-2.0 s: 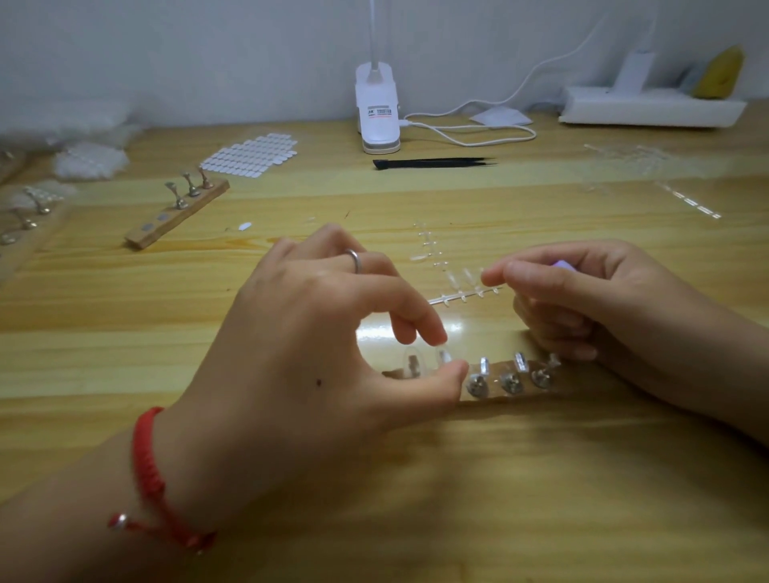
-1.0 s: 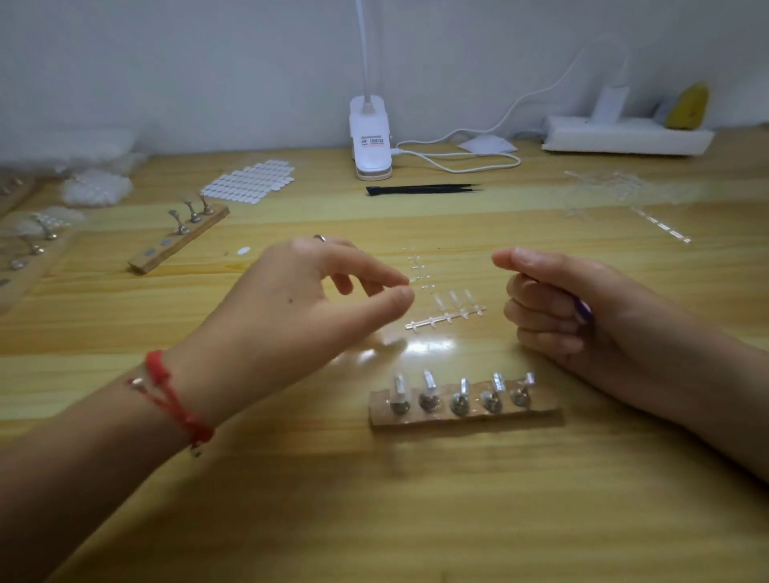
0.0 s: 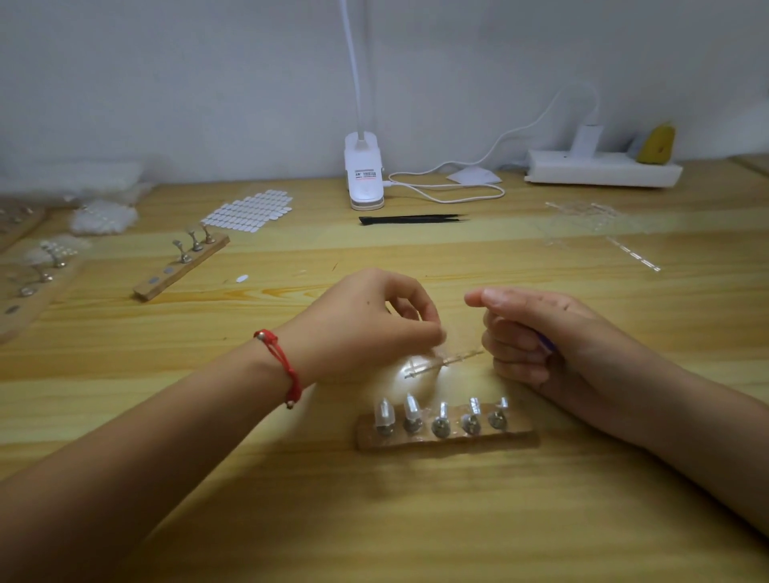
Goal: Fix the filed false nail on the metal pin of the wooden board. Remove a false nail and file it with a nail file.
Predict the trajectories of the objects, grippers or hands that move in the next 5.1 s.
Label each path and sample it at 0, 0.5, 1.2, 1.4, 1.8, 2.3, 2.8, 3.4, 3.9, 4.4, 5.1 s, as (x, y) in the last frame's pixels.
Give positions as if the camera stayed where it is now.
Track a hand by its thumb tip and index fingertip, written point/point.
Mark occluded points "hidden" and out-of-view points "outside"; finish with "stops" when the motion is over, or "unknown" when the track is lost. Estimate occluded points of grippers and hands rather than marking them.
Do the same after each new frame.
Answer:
purple nail buffer block: (546, 344) (510, 317) (508, 320) (506, 321) (513, 319) (503, 332) (450, 331) stops
clear plastic false nail strip: (442, 363) (448, 308) (463, 316) (462, 318) (462, 316) (426, 391) stops
clear false nail: hidden hidden (441, 320) (442, 323) (443, 324) (437, 326) (426, 327) (429, 337) (429, 328) (431, 330) (431, 321)
left hand: (448, 333)/(440, 331) (430, 301)/(433, 308) (443, 327)/(445, 323) (444, 330)/(443, 330) (450, 337)/(437, 344) (449, 338)/(439, 343) (421, 320)/(417, 341) (428, 329)/(424, 351) (436, 320)/(427, 344) stops
right hand: (483, 298)/(454, 302) (462, 323)/(437, 303) (466, 330)/(459, 335) (466, 333)/(458, 340) (466, 324)/(469, 334) (477, 303)/(429, 296) (472, 334)/(434, 305) (464, 332)/(436, 294) (470, 329)/(435, 294) stops

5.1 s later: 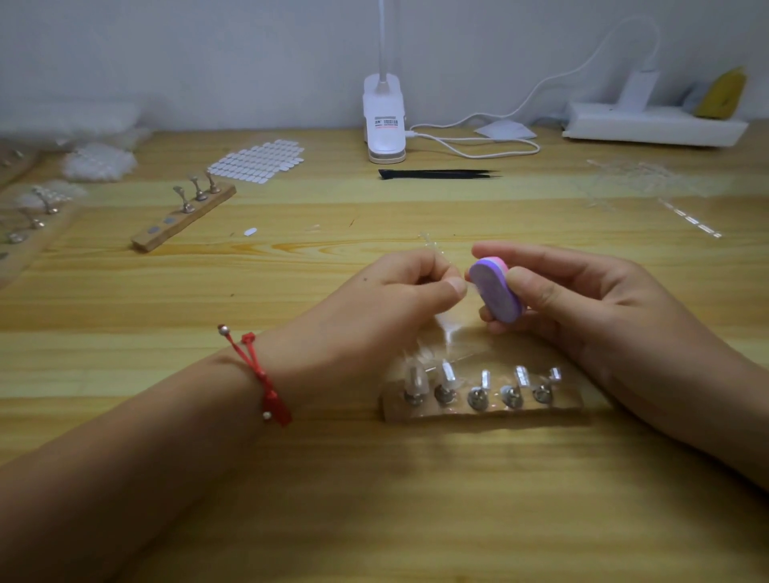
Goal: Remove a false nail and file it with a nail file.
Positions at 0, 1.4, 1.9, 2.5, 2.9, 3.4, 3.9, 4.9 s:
purple nail buffer block: (495, 288) (498, 278) (497, 279) (487, 289) (496, 280) (498, 275) (498, 275) (562, 284)
clear false nail: (469, 280) (465, 273) (474, 293) (467, 270) (474, 288) (475, 291) (474, 292) (489, 294)
left hand: (472, 286)/(461, 306) (462, 274)/(462, 293) (470, 284)/(466, 304) (463, 274)/(462, 293) (469, 280)/(466, 299) (472, 286)/(467, 306) (474, 288)/(466, 309) (482, 300)/(478, 313)
right hand: (521, 281)/(478, 247) (527, 276)/(484, 247) (530, 275)/(488, 242) (518, 285)/(479, 255) (521, 276)/(488, 251) (525, 276)/(494, 250) (526, 278)/(494, 251) (507, 298)/(510, 284)

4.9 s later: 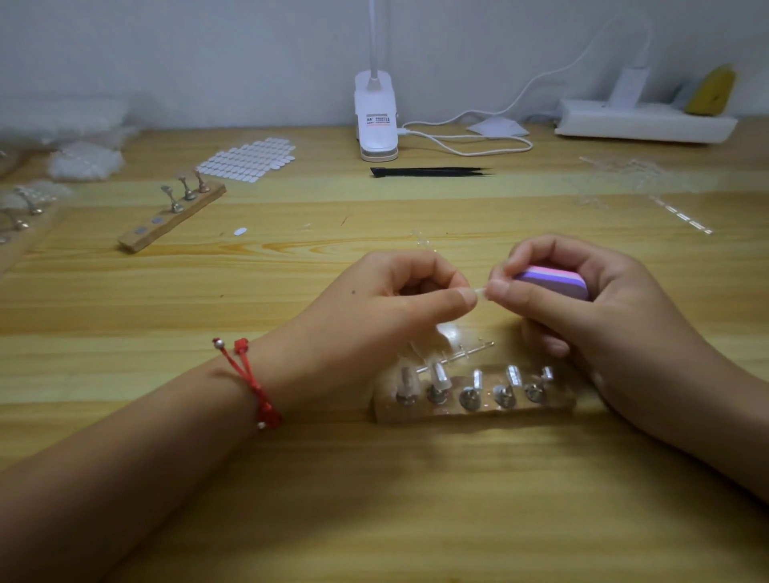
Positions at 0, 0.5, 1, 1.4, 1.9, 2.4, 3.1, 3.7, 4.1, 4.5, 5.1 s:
purple nail buffer block: (553, 282) (559, 274) (504, 278) (497, 277) (495, 282) (502, 273) (494, 273) (525, 247) (490, 272) (482, 285) (487, 295)
clear false nail: (481, 292) (489, 283) (479, 267) (490, 296) (485, 289) (490, 288) (477, 268) (478, 272) (470, 267) (460, 271) (471, 290)
left hand: (474, 298)/(470, 312) (489, 288)/(487, 294) (469, 269)/(478, 279) (484, 291)/(487, 303) (476, 287)/(479, 301) (478, 286)/(481, 295) (475, 274)/(477, 286) (474, 281)/(470, 296) (467, 269)/(471, 286) (456, 271)/(456, 294) (468, 285)/(463, 303)
right hand: (498, 297)/(501, 283) (489, 269)/(503, 275) (527, 265)/(495, 244) (526, 270)/(496, 243) (523, 277)/(494, 250) (525, 270)/(508, 253) (530, 270)/(504, 203) (560, 238)/(566, 197) (523, 287)/(485, 239) (515, 291)/(475, 244) (513, 295)/(464, 253)

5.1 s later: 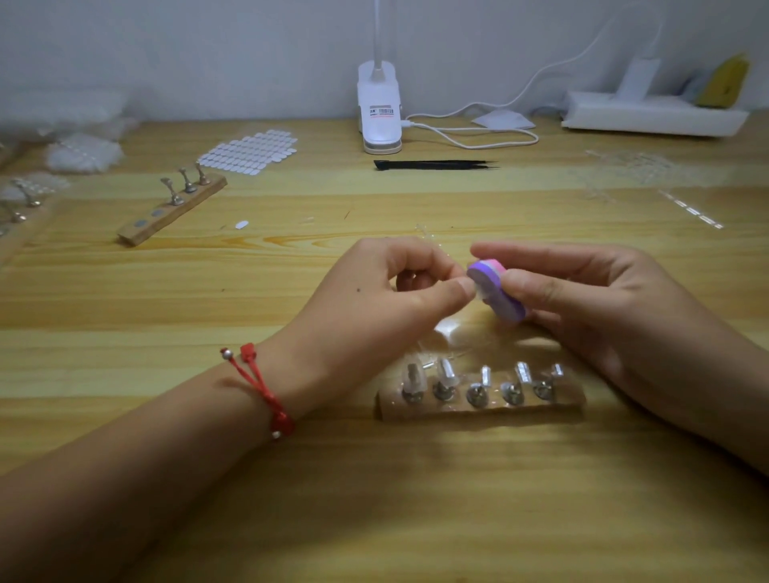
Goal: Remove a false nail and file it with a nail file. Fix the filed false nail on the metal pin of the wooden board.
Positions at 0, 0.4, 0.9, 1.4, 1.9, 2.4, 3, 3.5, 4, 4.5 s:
purple nail buffer block: (496, 290) (503, 281) (474, 312) (571, 276) (581, 344) (587, 319) (589, 324) (587, 322) (586, 321) (581, 312)
clear false nail: (478, 285) (444, 228) (451, 221) (507, 250) (502, 280) (494, 357) (492, 380) (485, 376) stops
left hand: (476, 280)/(470, 298) (447, 228)/(445, 240) (449, 223)/(448, 236) (499, 269)/(502, 268) (500, 289)/(500, 256) (521, 395)/(520, 353) (522, 421)/(522, 377) (530, 450)/(496, 372) (541, 415)/(504, 375) (459, 355)/(440, 325)
right hand: (523, 290)/(472, 246) (531, 280)/(485, 248) (496, 344)/(475, 265) (521, 283)/(496, 278) (491, 299)/(481, 304) (538, 280)/(486, 274) (531, 287)/(485, 280) stops

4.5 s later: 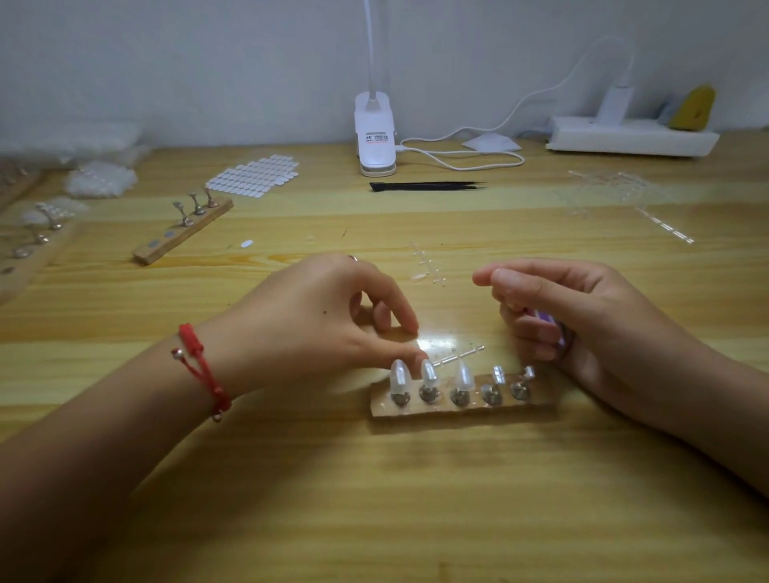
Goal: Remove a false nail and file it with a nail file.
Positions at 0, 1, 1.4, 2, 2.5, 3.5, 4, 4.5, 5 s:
purple nail buffer block: (547, 320) (542, 320) (554, 278) (547, 278) (513, 286) (484, 290) (486, 287) (484, 293) (481, 306)
clear plastic false nail strip: (449, 358) (487, 294) (491, 295) (492, 291) (441, 315) stops
clear false nail: hidden hidden (473, 275) (475, 275) (455, 255) (473, 296) (474, 295) (470, 289) (466, 282)
left hand: (442, 361)/(427, 334) (482, 294)/(454, 282) (480, 272)/(469, 278) (482, 274)/(473, 291) (455, 259)/(453, 274) (471, 297)/(468, 313) (472, 295)/(469, 311) (466, 293)/(469, 310) (457, 283)/(461, 303)
right hand: (502, 294)/(464, 289) (490, 288)/(453, 256) (501, 287)/(481, 233) (494, 297)/(479, 244) (511, 290)/(474, 236) (502, 299)/(473, 256) (507, 295)/(476, 258) (505, 296)/(475, 261) (499, 313)/(463, 274)

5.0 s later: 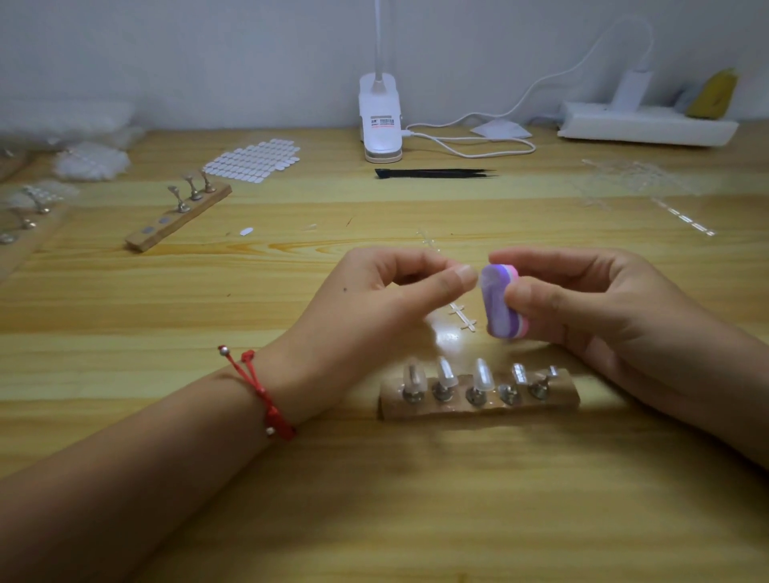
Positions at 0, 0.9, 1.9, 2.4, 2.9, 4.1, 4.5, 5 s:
purple nail buffer block: (502, 301) (503, 290) (511, 297) (496, 292) (501, 267) (515, 257) (490, 281) (477, 295)
clear false nail: (483, 274) (494, 294) (454, 237) (477, 264) (476, 275) (479, 267) stops
left hand: (474, 275)/(477, 296) (501, 296)/(497, 310) (458, 235)/(451, 252) (475, 263)/(474, 277) (477, 271)/(471, 288) (481, 269)/(470, 287) (483, 274)/(477, 293) (479, 266)/(477, 286)
right hand: (523, 308)/(483, 266) (530, 280)/(486, 257) (531, 281)/(489, 256) (527, 286)/(490, 246) (532, 265)/(505, 217) (543, 256)/(525, 202) (520, 272)/(506, 220) (511, 285)/(500, 233)

